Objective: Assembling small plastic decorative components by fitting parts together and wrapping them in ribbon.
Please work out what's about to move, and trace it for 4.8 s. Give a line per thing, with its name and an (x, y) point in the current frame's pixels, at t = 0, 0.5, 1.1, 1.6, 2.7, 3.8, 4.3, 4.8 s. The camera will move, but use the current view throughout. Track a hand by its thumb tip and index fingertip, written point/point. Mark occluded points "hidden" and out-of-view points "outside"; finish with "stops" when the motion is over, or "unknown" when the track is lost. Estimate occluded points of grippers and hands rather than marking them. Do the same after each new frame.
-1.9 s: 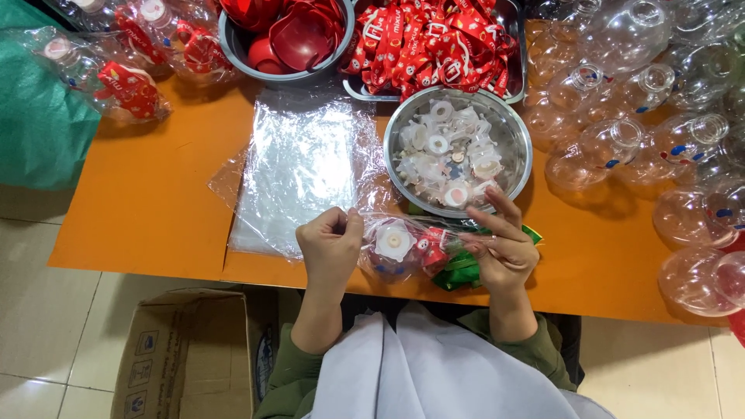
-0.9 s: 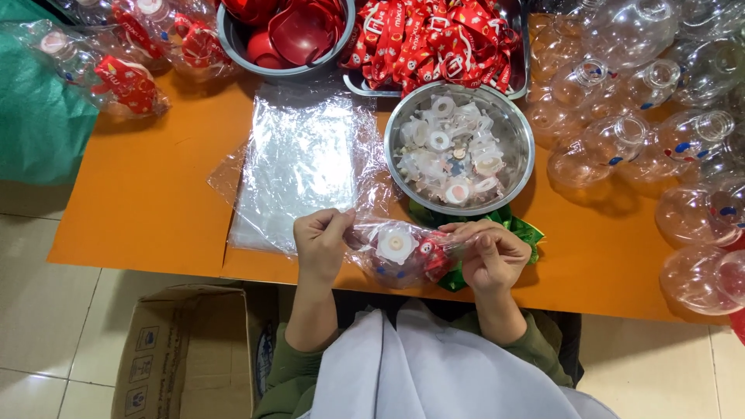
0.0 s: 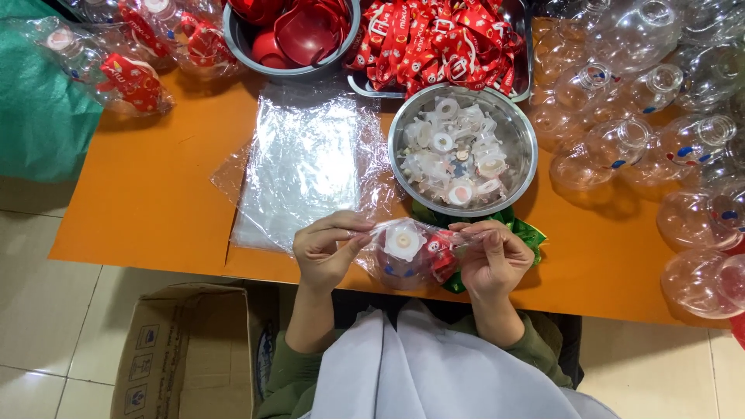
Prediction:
bagged clear bottle with white cap and red ribbon: (413, 253) (410, 254) (416, 252) (409, 256) (397, 231) stops
left hand: (376, 238)/(366, 241) (368, 235)/(363, 238) (381, 273)/(375, 204) (397, 258)/(403, 231) (364, 220)/(361, 217) (381, 238)/(382, 198) (382, 237)/(389, 199) (356, 219)/(363, 208)
right hand: (497, 232)/(480, 245) (494, 237)/(482, 250) (458, 293)/(465, 204) (432, 267)/(425, 227) (464, 219)/(451, 217) (421, 228)/(419, 199) (422, 230)/(408, 214) (459, 217)/(450, 203)

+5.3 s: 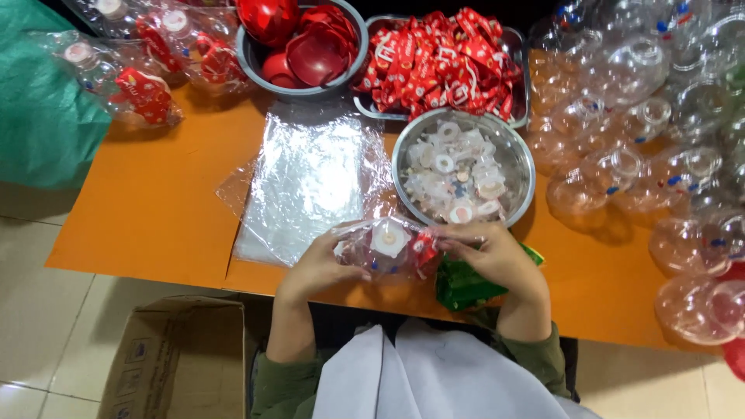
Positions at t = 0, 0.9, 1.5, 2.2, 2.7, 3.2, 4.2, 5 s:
bagged clear bottle with white cap and red ribbon: (392, 249) (214, 96) (207, 86) (204, 83) (207, 83) (198, 79) stops
clear snowman-shaped plastic bottle: (704, 310) (704, 310) (704, 310) (704, 310) (704, 310) (704, 310) (704, 310) outside
left hand: (377, 285)/(372, 229) (203, 113)/(208, 109) (198, 104)/(192, 104) (213, 120)/(190, 117) (214, 123)/(187, 115) (209, 129)/(190, 124) (477, 193)/(483, 180) (722, 268)/outside
right hand: (435, 246)/(429, 234) (250, 86)/(244, 86) (228, 111)/(237, 83) (242, 127)/(243, 97) (247, 124)/(252, 97) (260, 134)/(268, 105) (505, 232)/(503, 218) outside

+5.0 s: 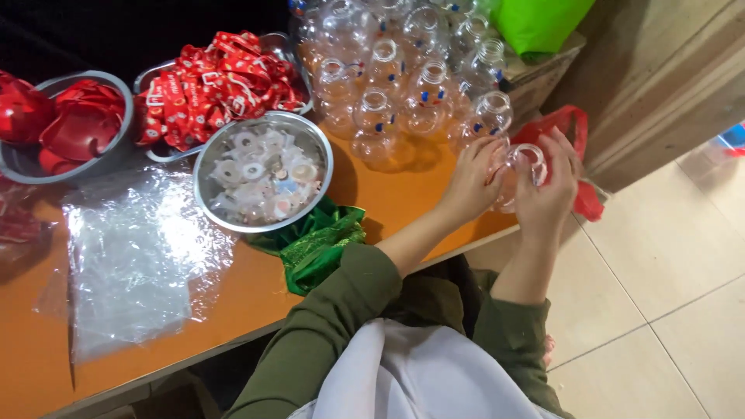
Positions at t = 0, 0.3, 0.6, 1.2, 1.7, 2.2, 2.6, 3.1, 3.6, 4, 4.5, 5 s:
clear snowman-shaped plastic bottle: (516, 175) (515, 176) (481, 196) (241, 262) (204, 278) (224, 281) (227, 274) (220, 279) (219, 276) (214, 285) (204, 291) (205, 294)
shiny green cloth: (314, 242) (314, 242) (314, 242) (314, 242) (312, 263) (274, 251) (277, 257) (276, 252) (271, 249) (271, 261) (275, 272) (283, 263)
left hand: (503, 170)/(504, 143) (505, 180)/(506, 151) (477, 224)/(467, 157) (287, 264)/(222, 217) (177, 284)/(158, 261) (235, 279)/(215, 245) (229, 257)/(231, 228) (225, 262)/(232, 232) (189, 252)/(232, 234) (201, 248)/(224, 239) (188, 254)/(212, 246) (207, 272)/(199, 235)
right hand: (517, 154)/(538, 142) (508, 164)/(535, 145) (464, 182)/(495, 163) (341, 232)/(352, 197) (328, 260)/(340, 250) (275, 254)/(251, 254) (237, 290)/(224, 273) (242, 278)/(233, 273) (233, 257)/(231, 256) (228, 279)/(228, 277) (228, 302)/(211, 294) (243, 278)/(228, 260)

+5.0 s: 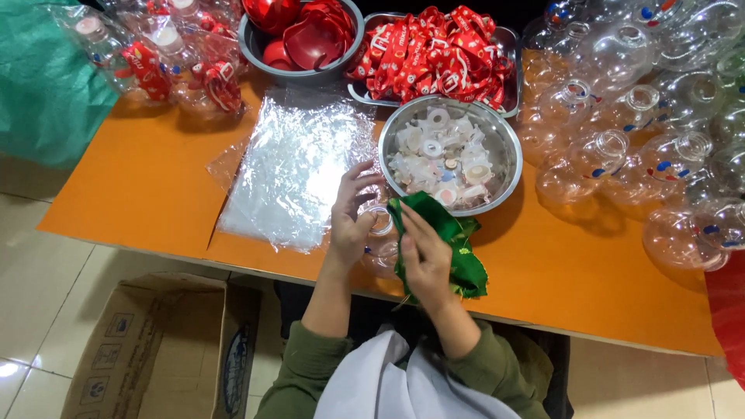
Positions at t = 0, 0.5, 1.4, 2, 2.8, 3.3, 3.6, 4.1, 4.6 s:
left hand: (374, 215)/(386, 181) (378, 236)/(396, 180) (390, 222)/(398, 205) (377, 213)/(387, 211) (382, 215)/(389, 221) (369, 211)/(377, 212) (398, 220)/(401, 224) (370, 207)/(382, 207) (391, 219)/(397, 223)
right hand: (404, 238)/(399, 216) (405, 231)/(396, 212) (405, 252)/(409, 226) (383, 259)/(397, 228) (392, 252)/(397, 216) (398, 245)/(400, 215) (423, 235)/(405, 213) (400, 262)/(409, 230) (410, 237)/(400, 206)

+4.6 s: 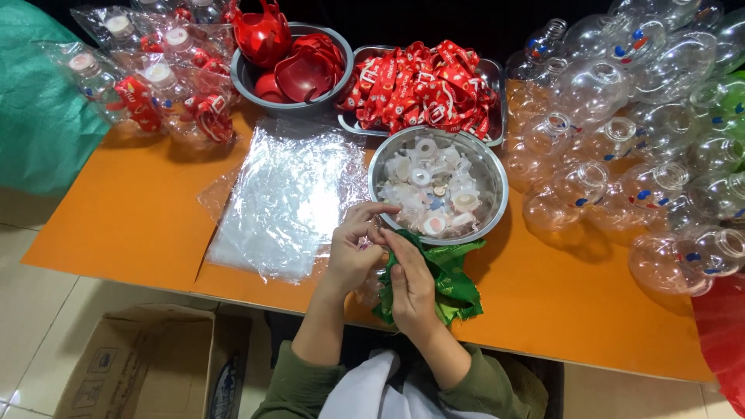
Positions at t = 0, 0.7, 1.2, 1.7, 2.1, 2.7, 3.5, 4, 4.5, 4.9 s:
clear snowman-shaped plastic bottle: (372, 268) (367, 261) (367, 258) (367, 265) (366, 260) (366, 258) (365, 264) (366, 259) (372, 270) (363, 253)
shiny green cloth: (440, 277) (432, 282) (429, 278) (426, 274) (425, 272) (429, 281) (428, 284) (425, 285) (429, 278) (422, 279)
left hand: (379, 247)/(385, 251) (363, 245)/(371, 225) (363, 240)/(381, 232) (357, 244)/(375, 230) (355, 241)/(373, 231) (349, 235)/(370, 227) (351, 244)/(375, 237) (352, 237)/(374, 229) (360, 246)/(381, 233) (351, 232)/(358, 218)
right hand: (398, 267)/(387, 235) (386, 273)/(389, 258) (378, 285)/(384, 261) (379, 273)/(382, 253) (396, 254)/(386, 237) (384, 276)/(391, 272) (393, 280)/(391, 274) (379, 295)/(379, 276) (405, 258)/(390, 243) (364, 290)/(369, 269)

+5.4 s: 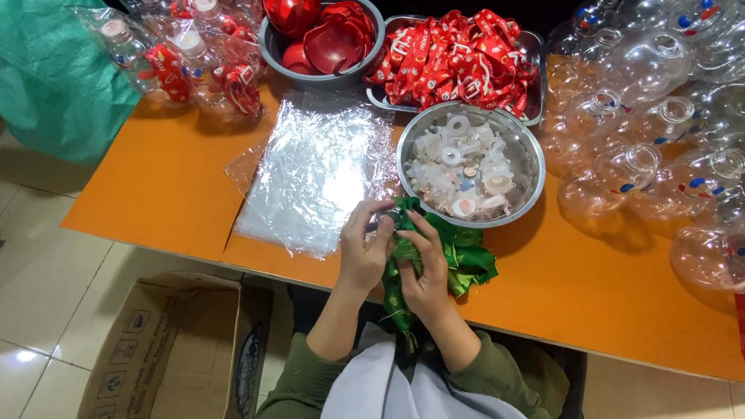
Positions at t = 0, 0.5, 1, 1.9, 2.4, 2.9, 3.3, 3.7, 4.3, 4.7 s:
clear snowman-shaped plastic bottle: (387, 233) (390, 238) (398, 243) (381, 248) (382, 242) (384, 239) (380, 256) (359, 239) (403, 224) (404, 231)
shiny green cloth: (446, 256) (442, 260) (447, 262) (437, 265) (439, 263) (438, 258) (431, 263) (429, 273) (439, 264) (443, 263)
left hand: (388, 216)/(395, 203) (381, 224)/(395, 210) (390, 222)/(408, 211) (391, 226)/(393, 208) (387, 214)/(390, 203) (403, 226)/(386, 192) (398, 250)/(375, 213) (287, 225)/(294, 196) (356, 209)/(358, 192) (381, 215)/(380, 202)
right hand: (400, 250)/(399, 230) (398, 262)/(399, 239) (427, 242)/(419, 229) (413, 253)/(411, 238) (406, 261)/(402, 248) (401, 274)/(410, 244) (428, 245)/(413, 232) (421, 268)/(412, 237) (407, 276)/(407, 258) (437, 256)/(433, 221)

